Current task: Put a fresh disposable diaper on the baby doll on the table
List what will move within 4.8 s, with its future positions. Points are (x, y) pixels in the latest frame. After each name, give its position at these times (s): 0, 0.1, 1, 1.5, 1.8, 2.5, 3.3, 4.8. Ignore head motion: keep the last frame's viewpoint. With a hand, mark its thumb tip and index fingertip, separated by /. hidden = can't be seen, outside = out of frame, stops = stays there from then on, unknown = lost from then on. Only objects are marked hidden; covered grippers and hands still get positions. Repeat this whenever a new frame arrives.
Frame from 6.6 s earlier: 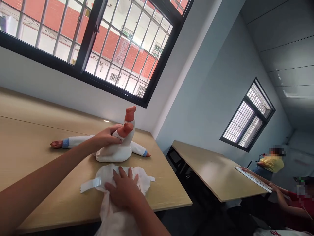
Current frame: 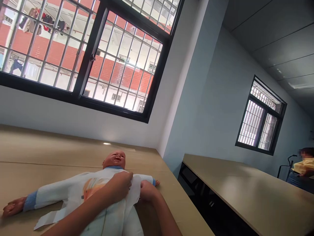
white printed disposable diaper: (105, 208) (105, 210) (106, 211) (107, 211) (107, 216) (114, 210) (103, 221) (108, 214)
left hand: (128, 184)/(129, 185) (127, 184)/(129, 186) (134, 201)/(130, 213) (134, 207)/(129, 212) (134, 212)/(130, 213) (140, 214)/(132, 209) (137, 209)/(132, 211) unknown
right hand: (129, 196)/(133, 195) (133, 199)/(133, 197) (138, 197)/(141, 195) (139, 198)/(143, 194) (137, 198)/(144, 197) (137, 194)/(144, 200) (133, 191)/(135, 192) (121, 191)/(127, 192)

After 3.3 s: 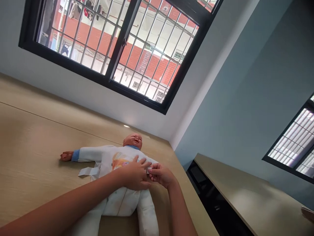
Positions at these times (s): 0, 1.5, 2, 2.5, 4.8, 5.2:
white printed disposable diaper: (123, 185) (127, 182) (128, 183) (130, 181) (126, 184) (126, 183)
right hand: (148, 171)/(149, 172) (139, 167)/(143, 170) stops

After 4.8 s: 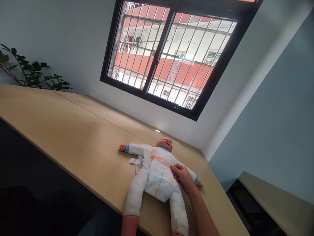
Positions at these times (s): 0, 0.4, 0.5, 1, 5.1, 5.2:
right hand: (170, 165)/(173, 171) (169, 165)/(174, 171) (169, 164)/(173, 170) (169, 165)/(173, 170) (151, 155)/(151, 156) (153, 155)/(151, 156)

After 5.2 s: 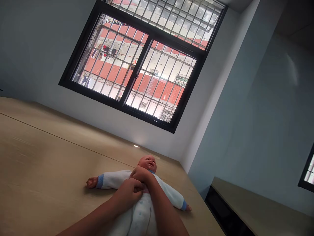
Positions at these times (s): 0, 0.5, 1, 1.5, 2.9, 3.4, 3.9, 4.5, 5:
white printed disposable diaper: (140, 213) (145, 213) (149, 214) (148, 214) (146, 211) (146, 211) (147, 211) stops
left hand: (141, 192)/(143, 197) (140, 197)/(152, 199) unknown
right hand: (133, 181)/(131, 183) (135, 172)/(137, 174) (160, 190)/(166, 200) (153, 198)/(164, 202) (163, 206)/(159, 202) (159, 206)/(157, 204) (164, 210)/(166, 207) (159, 205)/(158, 199) (160, 201)/(163, 202)

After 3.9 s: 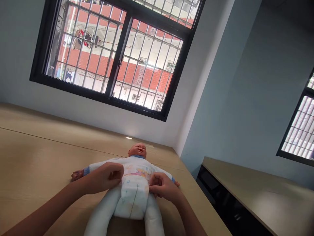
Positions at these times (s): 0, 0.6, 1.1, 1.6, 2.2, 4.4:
left hand: (119, 180)/(118, 181) (128, 181)/(128, 176) (129, 182)/(124, 182) (120, 208)/(118, 202) (141, 171)/(127, 177) (134, 171)/(137, 161)
right hand: (150, 189)/(152, 187) (144, 186)/(144, 181) (145, 183)/(149, 183) (140, 212)/(149, 198) (144, 176)/(150, 182) (146, 176)/(151, 165)

